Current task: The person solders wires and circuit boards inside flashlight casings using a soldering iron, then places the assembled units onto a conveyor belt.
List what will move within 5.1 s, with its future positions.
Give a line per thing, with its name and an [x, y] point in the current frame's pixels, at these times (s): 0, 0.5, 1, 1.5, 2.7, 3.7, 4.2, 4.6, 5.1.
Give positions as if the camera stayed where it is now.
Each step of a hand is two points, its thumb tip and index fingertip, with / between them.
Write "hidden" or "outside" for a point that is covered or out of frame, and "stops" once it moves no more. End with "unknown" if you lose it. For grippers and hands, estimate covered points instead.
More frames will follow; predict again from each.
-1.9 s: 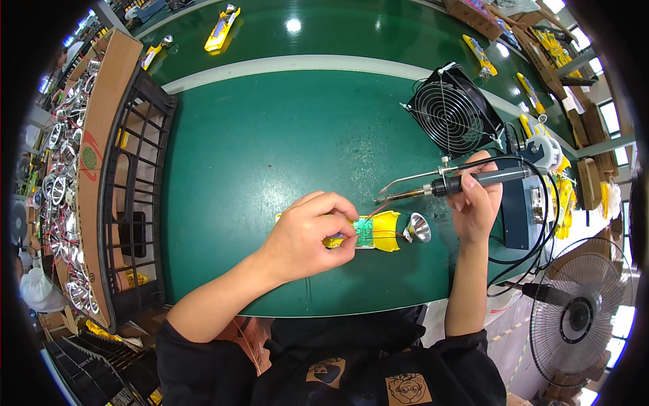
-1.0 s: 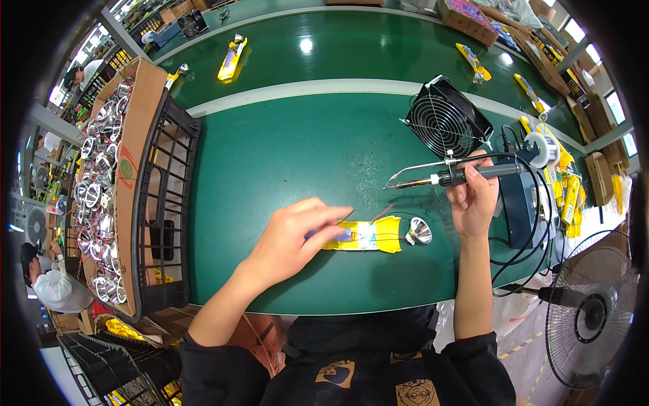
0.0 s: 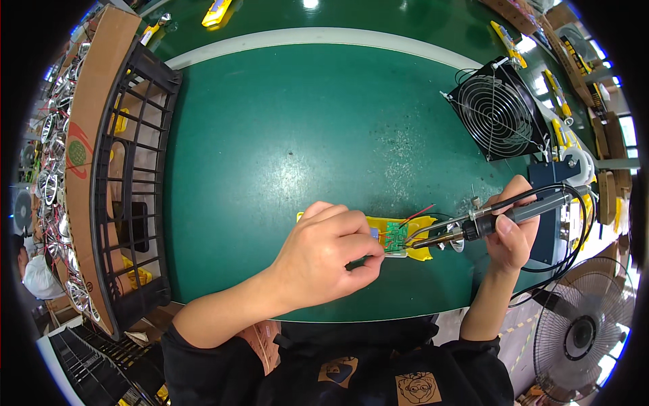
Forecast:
grey soldering iron with solder feed tube: [483, 225] [476, 226] [475, 223] [476, 223] [494, 179] [469, 211] [469, 210] [490, 191] [495, 180]
left hand: [371, 256]/[373, 253] [373, 250]/[368, 245] [372, 251]/[369, 246] [370, 249]/[368, 244] [358, 239]/[361, 236] stops
right hand: [502, 218]/[507, 207] [495, 221]/[496, 208] [492, 216]/[493, 205] [495, 217]/[495, 208] [511, 173]/[510, 166] [479, 208]/[478, 195] [483, 200]/[481, 192] [511, 185]/[505, 177] [516, 176]/[509, 171]

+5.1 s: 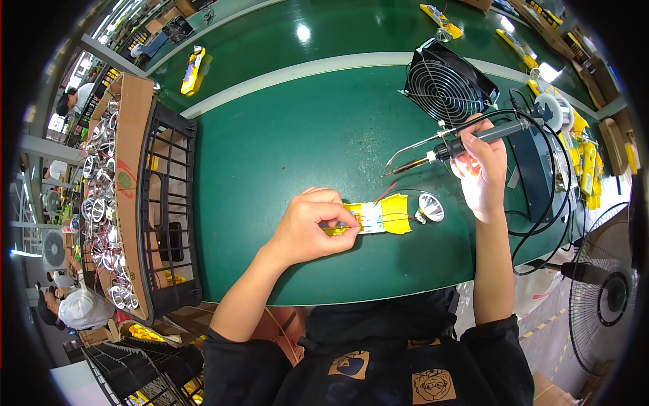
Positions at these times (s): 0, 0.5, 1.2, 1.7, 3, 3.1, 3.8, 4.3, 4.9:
grey soldering iron with solder feed tube: [452, 148] [450, 145] [474, 145] [479, 158] [455, 153] [462, 148] [479, 136] [504, 147] [486, 127]
yellow flashlight casing with reflector: [358, 218] [358, 219] [329, 190] [259, 42] [248, 47] stops
yellow flashlight casing with reflector: [441, 20] [441, 20] [441, 20] [441, 20] [356, 34] [343, 97] [342, 173] [366, 199] [356, 191]
left hand: [351, 229]/[348, 226] [351, 228]/[349, 225] [314, 216]/[321, 185] [265, 48]/[247, 50] [321, 58]/[340, 42] [313, 103]/[337, 90] [365, 169]/[322, 137] [360, 202]/[378, 164] [362, 189]/[369, 182]
right hand: [469, 137]/[466, 136] [467, 136]/[465, 134] [472, 143]/[480, 137] [467, 150]/[474, 151] [433, 144]/[440, 145] [443, 138]/[449, 140] [464, 128]/[466, 126] [491, 132]/[491, 133] [492, 119]/[492, 117]

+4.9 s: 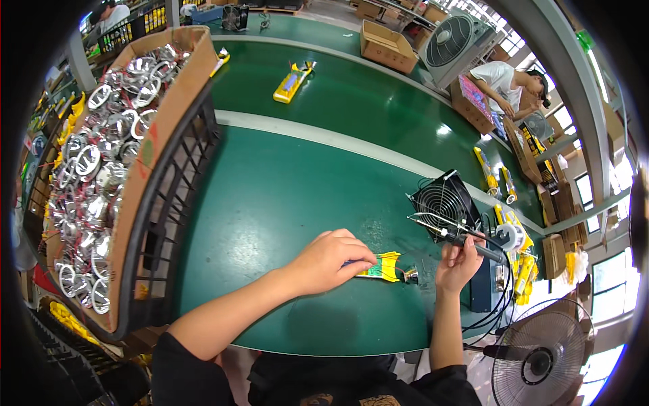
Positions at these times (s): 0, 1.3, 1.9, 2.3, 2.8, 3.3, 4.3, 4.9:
grey soldering iron with solder feed tube: [464, 242] [445, 273] [434, 277] [427, 277] [425, 276] [425, 276] [434, 277] [433, 276]
yellow flashlight casing with reflector: [362, 266] [352, 274] stops
left hand: [366, 266]/[371, 261] [354, 281]/[353, 278] stops
right hand: [471, 238]/[471, 236] [456, 266]/[463, 266] [444, 272]/[453, 268] [438, 273]/[442, 270] [434, 273]/[438, 269] [434, 273]/[439, 268] [444, 273]/[452, 268] [442, 275]/[447, 268]

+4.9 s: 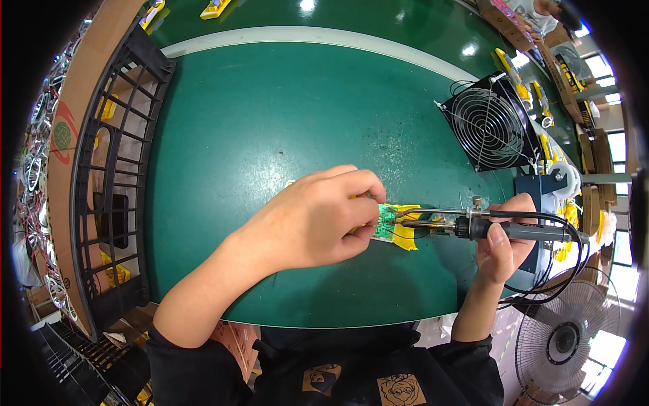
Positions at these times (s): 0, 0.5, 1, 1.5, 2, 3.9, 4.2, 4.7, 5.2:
grey soldering iron with solder feed tube: [477, 228] [497, 209] [505, 188] [507, 183] [508, 190] [464, 223] [481, 222] [505, 211] [506, 186]
left hand: [362, 227]/[357, 224] [363, 223]/[365, 220] [283, 199]/[283, 174] [308, 234]/[321, 223] [353, 199]/[358, 194] [349, 230]/[353, 227] [349, 230]/[353, 226] [349, 228]/[354, 224] [346, 235]/[366, 201]
right hand: [492, 230]/[497, 217] [517, 209]/[519, 204] [519, 186]/[521, 183] [521, 179]/[524, 178] [529, 185]/[528, 183] [480, 221]/[484, 212] [499, 216]/[500, 208] [528, 207]/[523, 200] [513, 184]/[520, 180]

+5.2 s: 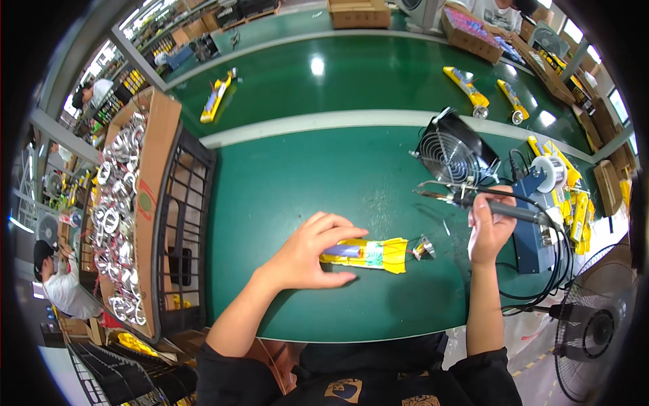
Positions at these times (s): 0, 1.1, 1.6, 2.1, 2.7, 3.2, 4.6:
grey soldering iron with solder feed tube: [473, 203] [459, 228] [451, 224] [463, 202] [472, 192] [472, 189] [484, 198]
yellow flashlight casing with reflector: [358, 253] [287, 85] stops
yellow flashlight casing with reflector: [465, 86] [465, 86] [434, 85] [352, 91] [364, 254] [363, 257] [368, 254]
left hand: [349, 269]/[357, 242] [421, 72]/[417, 63] [438, 96]/[432, 88] [325, 114]/[344, 105] [342, 252]/[358, 241] [351, 258]/[370, 239] [382, 258]/[392, 251]
right hand: [477, 199]/[486, 193] [435, 211]/[446, 209] [432, 210]/[442, 209] [449, 194]/[454, 195] [468, 185]/[469, 187] [472, 184]/[474, 187] [497, 187]/[496, 191]

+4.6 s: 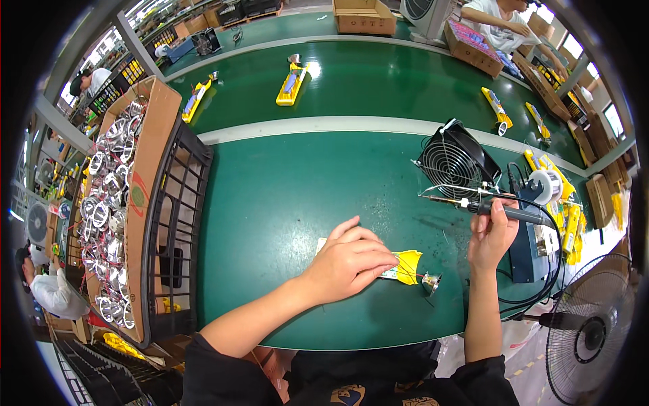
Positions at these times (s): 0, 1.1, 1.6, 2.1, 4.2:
grey soldering iron with solder feed tube: [485, 208] [446, 243] [441, 243] [441, 242] [471, 204]
left hand: [383, 265]/[393, 258] [377, 271]/[373, 267] unknown
right hand: [499, 198]/[496, 201] [456, 235]/[463, 228] [451, 234]/[456, 228] [452, 234]/[456, 229] [479, 196]/[480, 199]

